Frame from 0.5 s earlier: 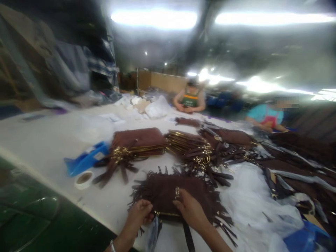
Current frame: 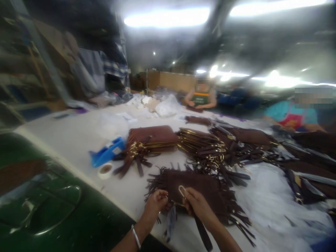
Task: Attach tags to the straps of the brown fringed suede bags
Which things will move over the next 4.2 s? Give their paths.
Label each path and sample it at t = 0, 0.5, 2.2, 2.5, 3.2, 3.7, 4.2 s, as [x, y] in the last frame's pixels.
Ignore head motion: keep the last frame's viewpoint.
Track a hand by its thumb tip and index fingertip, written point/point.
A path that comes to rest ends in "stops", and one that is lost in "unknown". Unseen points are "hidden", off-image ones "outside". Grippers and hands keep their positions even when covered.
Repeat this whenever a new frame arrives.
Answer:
brown wrist strap with gold clasp: [201, 228] [171, 200] hidden [198, 249] [165, 224] stops
right hand: [185, 191]/[183, 200] [172, 204]/[171, 202] unknown

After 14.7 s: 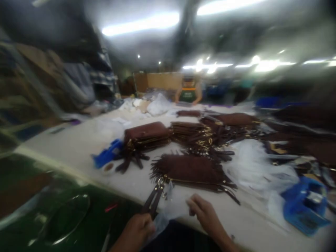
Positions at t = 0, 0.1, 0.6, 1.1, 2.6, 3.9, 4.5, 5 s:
brown wrist strap with gold clasp: [156, 200] [156, 200] [156, 200] [156, 200] [149, 224] [149, 228] [149, 228] [150, 224]
clear plastic sleeve: [171, 211] [176, 220] outside [151, 228] outside outside outside outside
left hand: [157, 228]/[152, 240] [158, 233]/[154, 244] [157, 233]/[158, 232] [148, 220]/[149, 230] [140, 251]/outside outside outside [141, 241]/outside
right hand: [189, 203]/[192, 214] [191, 200]/[196, 212] [161, 214]/[167, 224] [164, 212]/[165, 225] [149, 214]/[149, 220] [149, 214]/[150, 220] [148, 214]/[149, 221] [148, 217]/[150, 220]

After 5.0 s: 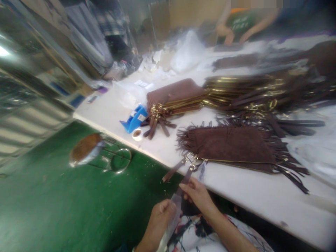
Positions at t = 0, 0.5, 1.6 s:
brown wrist strap with gold clasp: [182, 186] [185, 188] [193, 188]
clear plastic sleeve: [171, 223] [174, 209] [189, 201]
left hand: [175, 201]/[179, 212] [178, 198]/[177, 206] [197, 174]/[198, 180]
right hand: [181, 183]/[182, 184] [183, 194]/[185, 197] [206, 178]/[196, 169]

